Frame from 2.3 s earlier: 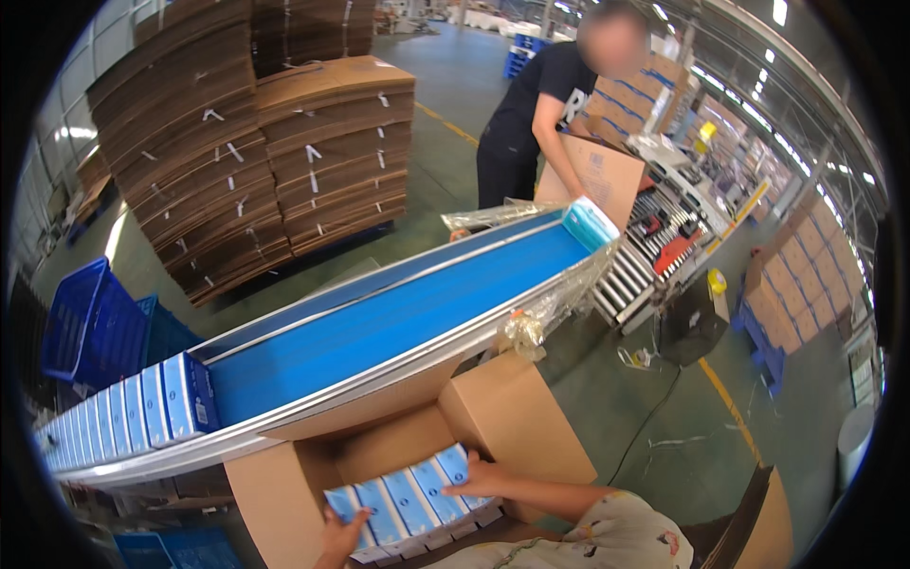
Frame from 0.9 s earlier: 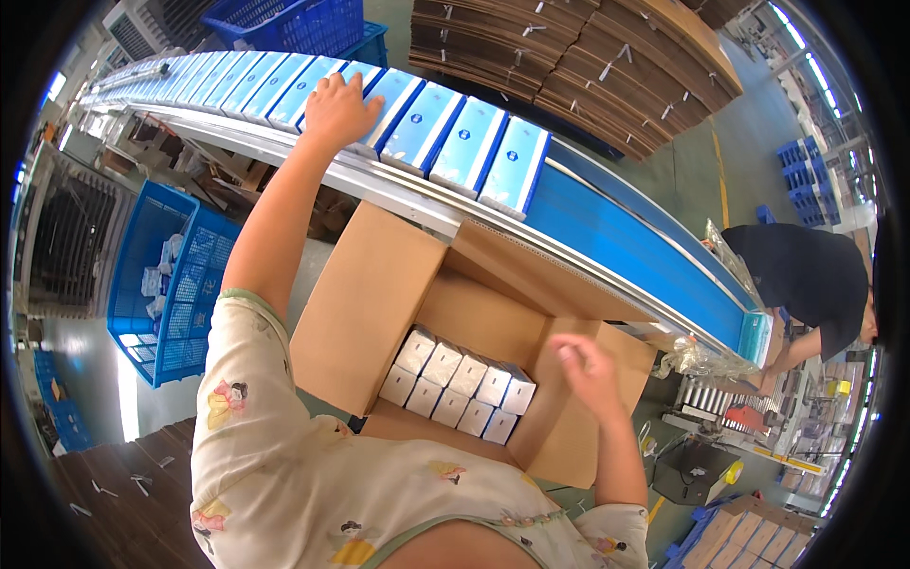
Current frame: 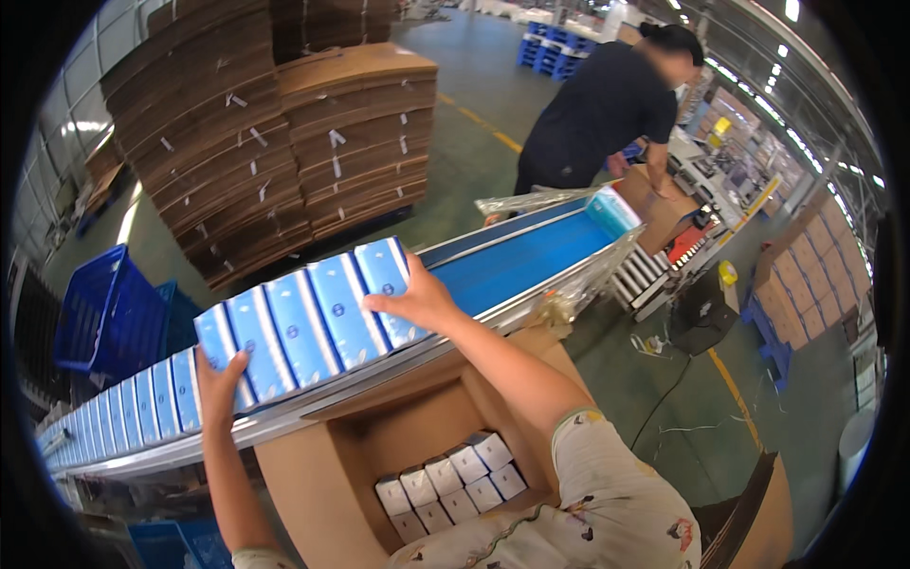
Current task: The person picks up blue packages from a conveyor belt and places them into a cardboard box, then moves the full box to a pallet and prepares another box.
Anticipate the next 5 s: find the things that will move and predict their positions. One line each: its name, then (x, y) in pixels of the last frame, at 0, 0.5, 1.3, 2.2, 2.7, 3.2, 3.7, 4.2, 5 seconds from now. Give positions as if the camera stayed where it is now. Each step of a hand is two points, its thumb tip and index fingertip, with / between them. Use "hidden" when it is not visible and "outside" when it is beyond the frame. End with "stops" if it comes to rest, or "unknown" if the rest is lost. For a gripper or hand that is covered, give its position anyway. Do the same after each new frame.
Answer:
row of five blue tissue packs: (306, 327) (423, 458) (430, 461) (420, 463) stops
row of five blue tissue packs: (148, 405) (148, 405) (148, 405) (265, 369) (343, 442) (411, 437) (405, 432) stops
row of five blue tissue packs: (85, 431) (85, 431) (85, 431) (85, 431) (85, 431) (85, 431) (85, 431) (203, 386) (290, 366)
left hand: (242, 357)/(218, 334) (372, 481)/(335, 458) (413, 444)/(405, 442) (213, 383)/(184, 378) (296, 469)/(230, 431) (395, 463)/(370, 444) (393, 452)/(379, 439) (179, 418)/(174, 416) (255, 385)/(220, 372)
right hand: (371, 304)/(397, 258) (484, 434)/(492, 393) (431, 438)/(430, 431) (360, 339)/(363, 306) (448, 375)/(463, 308) (458, 418)/(464, 390) (444, 435)/(429, 413) (454, 446)/(444, 432) (343, 340)/(357, 314)

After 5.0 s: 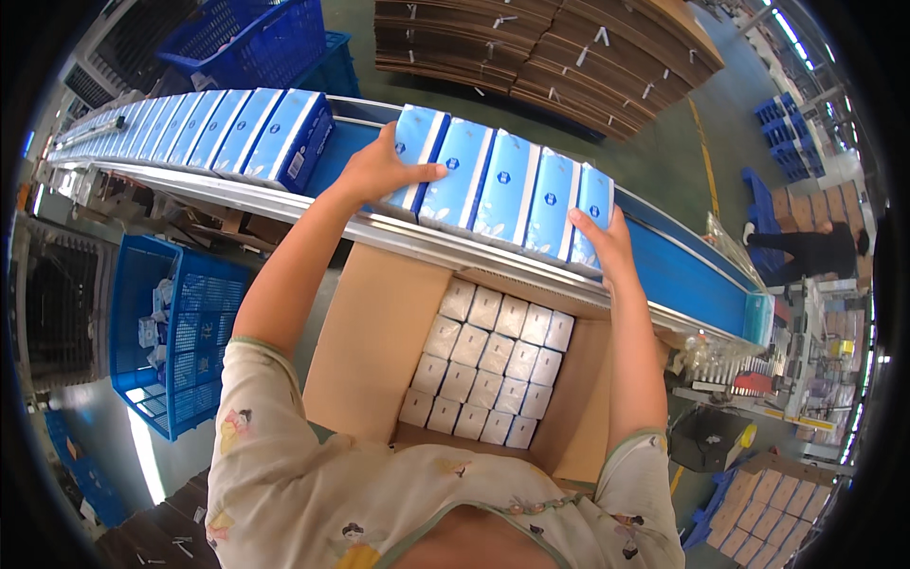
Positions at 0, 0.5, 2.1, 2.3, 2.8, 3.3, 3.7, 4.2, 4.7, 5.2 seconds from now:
row of five blue tissue packs: (503, 188) (537, 436) (479, 445) stops
row of five blue tissue packs: (235, 131) hidden (474, 168) (544, 316) (496, 405) stops
row of five blue tissue packs: (142, 128) (142, 128) (142, 128) (142, 128) (142, 128) (142, 128) (255, 128) (477, 166) (564, 388) (501, 358)
left hand: (446, 175)/(397, 131) (464, 410)/(423, 342) (427, 158)/(376, 107) (443, 251)/(377, 130) (468, 351)/(438, 351) (436, 289)/(433, 264) (215, 115)/(201, 120) (430, 154)/(379, 118) (488, 376)/(414, 272) (489, 316)/(469, 323)
right hand: (576, 212)/(588, 199) (596, 435)/(613, 398) (584, 194)/(599, 178) (652, 302)/(679, 260) (539, 366)/(551, 373) (519, 369)/(521, 370) (535, 367)/(535, 370) (578, 198)/(585, 193) (628, 384)/(657, 348) (544, 320)/(550, 324)

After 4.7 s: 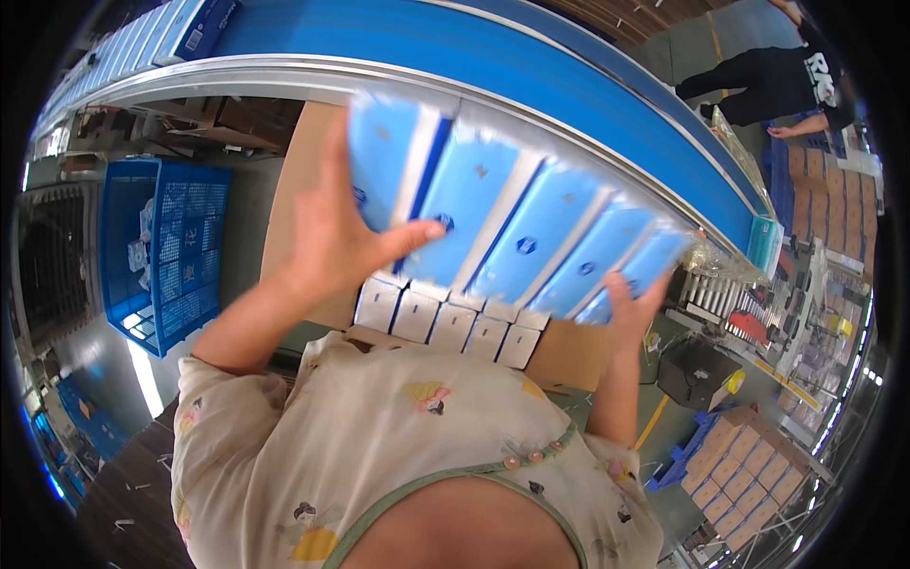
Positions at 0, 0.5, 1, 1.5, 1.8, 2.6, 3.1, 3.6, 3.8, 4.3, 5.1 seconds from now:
open-flap brown cardboard box: (455, 263) (455, 263) (455, 263) (455, 263) (455, 263) (455, 263) (455, 263) (455, 263) (476, 260) (466, 241) (437, 237)
row of five blue tissue packs: (526, 235) (479, 233) (482, 243) (482, 243) (482, 243) (482, 243) (482, 243) (482, 243) (482, 243) hidden hidden
row of five blue tissue packs: (149, 37) (149, 37) (149, 37) (228, 19) (338, 15) (518, 235) (500, 199) (511, 194) (511, 194) hidden hidden
left hand: (437, 218)/(353, 99) (467, 187)/(447, 197) (185, 29)/(172, 29) (171, 20)/(156, 29) (242, 5)/(237, 5) (436, 250)/(369, 147) (439, 236)/(470, 172) (422, 226)/(427, 200) (500, 176)/(507, 131) (435, 298)/(437, 238) (299, 226)/(270, 203)
right hand: (613, 262)/(649, 231) (529, 199)/(537, 206) (504, 227)/(513, 213) (500, 227)/(500, 202) (524, 92)/(543, 70) (590, 279)/(642, 256) (525, 254)/(540, 191) (525, 317)/(530, 277) (490, 394)/(488, 364) (598, 312)/(616, 301) (478, 309)/(504, 287)

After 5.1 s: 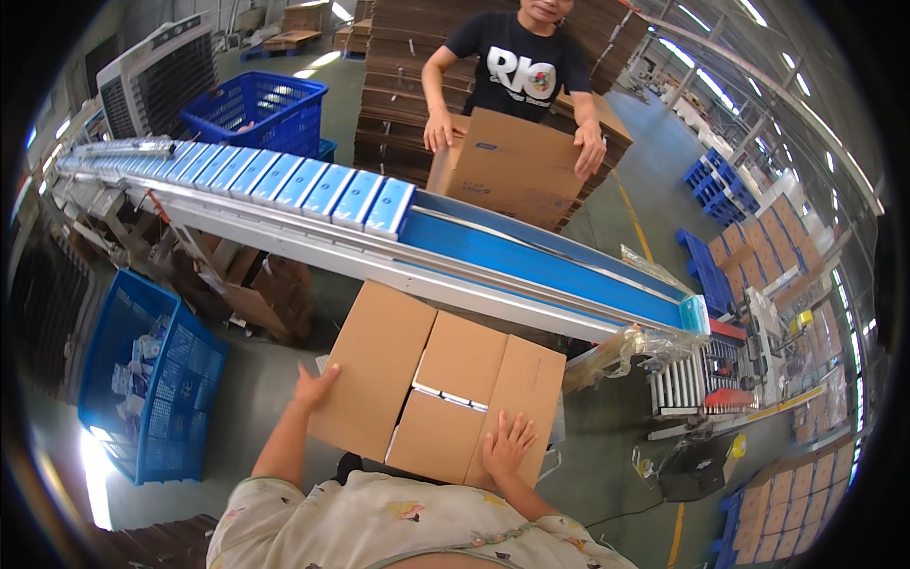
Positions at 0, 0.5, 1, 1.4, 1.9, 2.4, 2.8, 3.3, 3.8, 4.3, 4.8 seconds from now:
open-flap brown cardboard box: (444, 398) (476, 410) (477, 412) (488, 427) (488, 425) (451, 424) (470, 433) (553, 497) (624, 499) (659, 407) (679, 363)
left hand: (345, 374)/(318, 355) (459, 473)/(456, 439) (416, 425)/(401, 406) (457, 476)/(448, 460) (472, 381)/(454, 373) (451, 350)/(435, 358) (473, 365)/(446, 372) (585, 415)/(562, 419) (655, 411)/(637, 418) (683, 341)/(669, 349) (684, 337)/(674, 335)
right hand: (490, 439)/(507, 415) (483, 417)/(505, 402) (473, 428)/(501, 410) (499, 444)/(514, 416) (508, 448)/(510, 421) (518, 467)/(507, 465) (524, 470)/(510, 463) (614, 551)/(603, 542) (655, 539)/(645, 531) (709, 413)/(700, 411) (722, 353)/(722, 344)

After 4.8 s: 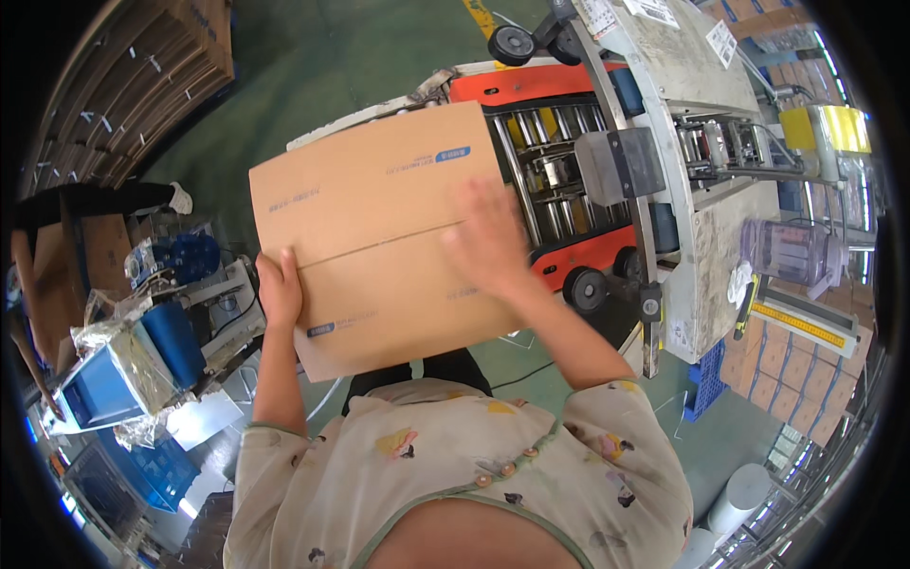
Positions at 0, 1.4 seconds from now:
open-flap brown cardboard box: (391, 239) (522, 148)
left hand: (288, 253)/(272, 253) (396, 337)/(383, 337)
right hand: (462, 226)/(478, 183) (436, 505)/(432, 505)

